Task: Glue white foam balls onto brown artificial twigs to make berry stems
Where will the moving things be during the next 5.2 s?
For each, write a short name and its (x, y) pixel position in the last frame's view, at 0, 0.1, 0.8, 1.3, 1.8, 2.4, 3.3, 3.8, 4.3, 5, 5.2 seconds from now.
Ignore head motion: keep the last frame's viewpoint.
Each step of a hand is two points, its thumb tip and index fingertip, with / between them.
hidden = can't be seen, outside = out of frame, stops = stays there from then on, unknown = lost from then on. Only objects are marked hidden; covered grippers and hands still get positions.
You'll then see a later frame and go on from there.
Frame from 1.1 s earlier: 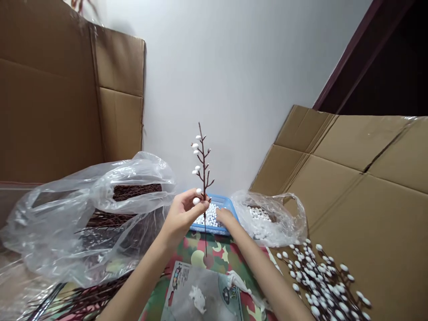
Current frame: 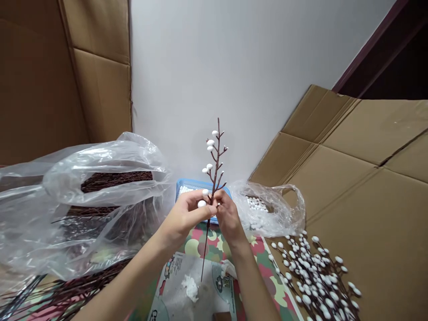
brown twig with white berries: (213, 194) (213, 196) (220, 195) (219, 196) (220, 196) (221, 186) (184, 177) (189, 181) (194, 189) (212, 207) (219, 201)
white foam ball: hidden hidden (228, 210) (226, 211) (224, 212) (216, 206) hidden hidden hidden hidden hidden
white foam ball: hidden hidden hidden hidden hidden hidden hidden hidden hidden (230, 211) (240, 217)
left hand: (219, 208)/(211, 214) (220, 209)/(211, 214) (220, 211)/(215, 220) (220, 214)/(215, 221) (219, 213)/(212, 222) (218, 209)/(217, 204) (198, 188)/(193, 190) (203, 193)/(198, 195) (208, 197)/(202, 202) (227, 222)/(217, 228) (228, 223)/(215, 230)
right hand: (213, 202)/(211, 206) (217, 202)/(218, 206) (228, 211)/(230, 213) (227, 212)/(226, 215) (226, 213)/(224, 216) (227, 209)/(226, 210) (208, 209)/(211, 204) unknown

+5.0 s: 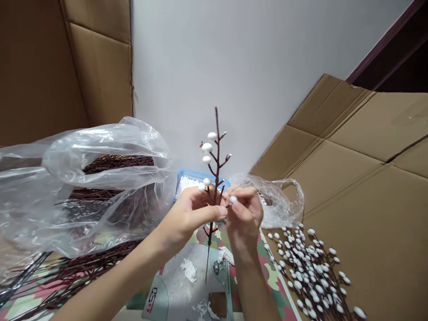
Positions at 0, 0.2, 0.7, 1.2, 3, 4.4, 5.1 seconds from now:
brown twig with white berries: (215, 194) (222, 189) (224, 187) (224, 188) (207, 187) (219, 200) (219, 201)
white foam ball: (233, 200) (242, 205) (234, 206) (229, 208) (216, 196) (221, 217) (219, 220)
left hand: (230, 209)/(219, 214) (230, 211)/(217, 217) (230, 209)/(214, 214) (228, 210)/(213, 215) (216, 188)/(210, 196) (227, 208)/(223, 211) (227, 210)/(223, 213)
right hand: (227, 201)/(228, 203) (238, 205)/(242, 205) (233, 207)/(237, 206) (231, 208)/(232, 210) (253, 187)/(256, 187) (235, 207)/(237, 201) (230, 207)/(232, 206)

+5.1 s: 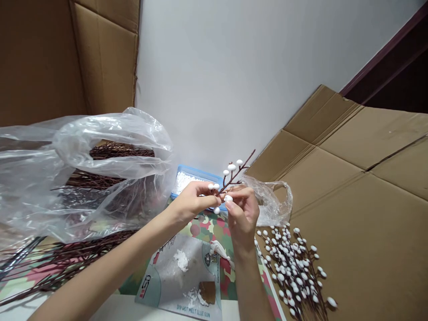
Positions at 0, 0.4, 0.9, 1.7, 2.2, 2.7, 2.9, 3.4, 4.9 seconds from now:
brown twig with white berries: (217, 193) (218, 196) (216, 195) (211, 209) (197, 194) (195, 195) (196, 199) (202, 208) (203, 200)
white foam ball: (228, 199) (228, 202) (227, 200) (225, 199) (209, 182) (207, 181) hidden hidden hidden
white foam ball: hidden hidden hidden hidden hidden hidden (219, 179) (222, 191) (220, 188)
left hand: (224, 202)/(221, 205) (225, 203)/(216, 206) (224, 202)/(216, 206) (221, 198)/(216, 197) (210, 182)/(201, 187) (208, 182)/(199, 184) (212, 185)/(201, 188) (218, 194)/(207, 196) (213, 194)/(210, 191)

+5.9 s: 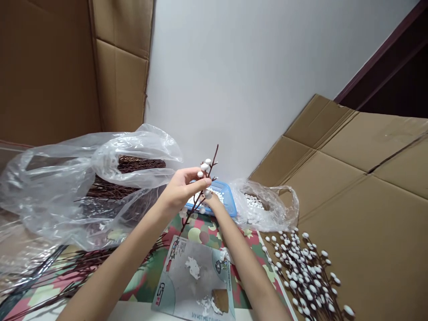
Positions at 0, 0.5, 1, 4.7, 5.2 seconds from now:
brown twig with white berries: (198, 198) (207, 211) (216, 216) (201, 209) (213, 218)
white foam ball: hidden hidden (238, 196) (223, 184) (235, 200)
left hand: (216, 181)/(202, 187) (228, 191)/(216, 200) (234, 199)/(220, 205) (219, 186)/(209, 194) (233, 201)/(223, 207)
right hand: (196, 195)/(199, 190) (220, 187)/(219, 193) (235, 196)/(236, 199) unknown

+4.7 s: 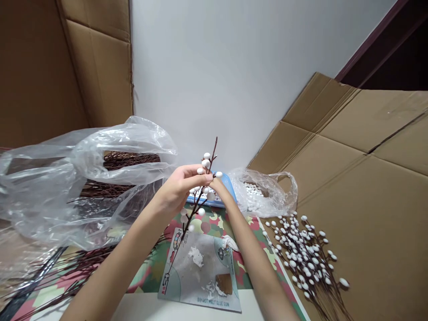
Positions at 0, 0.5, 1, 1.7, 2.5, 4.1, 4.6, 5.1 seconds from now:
brown twig with white berries: (197, 202) (210, 210) (209, 212) (206, 214) (206, 214) (198, 215) (199, 220) (203, 228)
white foam ball: (219, 174) (233, 190) hidden hidden hidden hidden hidden hidden
white foam ball: hidden (242, 183) (233, 188) (231, 191) (228, 190) (214, 182) (216, 186) (222, 193)
left hand: (215, 176)/(205, 185) (230, 191)/(220, 198) (231, 194)/(221, 200) (231, 195)/(218, 199) (231, 190)/(215, 196) (209, 172)/(205, 174) (213, 176)/(206, 178) (216, 182)/(208, 184)

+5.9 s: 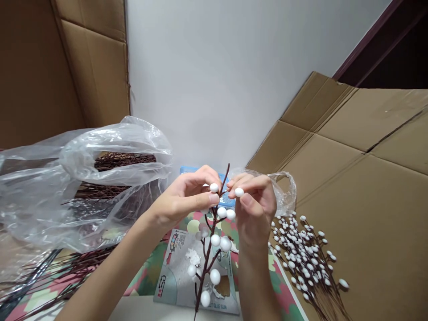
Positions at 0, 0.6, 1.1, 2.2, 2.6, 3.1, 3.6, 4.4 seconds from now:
brown twig with white berries: (212, 235) (213, 238) (210, 232) (218, 225) (224, 212) (229, 216) (217, 220) (182, 208)
white foam ball: (239, 192) (242, 197) (233, 194) (231, 188) (247, 188) (251, 189) (233, 195) (194, 189)
left hand: (224, 199)/(218, 200) (227, 203)/(223, 204) (225, 196)/(222, 197) (226, 194)/(224, 193) (230, 201)/(231, 183) (216, 176)/(208, 191) (221, 186)/(221, 182) (194, 178)/(193, 186)
right hand: (240, 191)/(241, 193) (240, 199)/(245, 196) (233, 194)/(235, 196) (233, 191)/(232, 190) (250, 190)/(252, 189) (254, 192)/(258, 190) (236, 197)/(237, 196) (224, 248)/(223, 248)

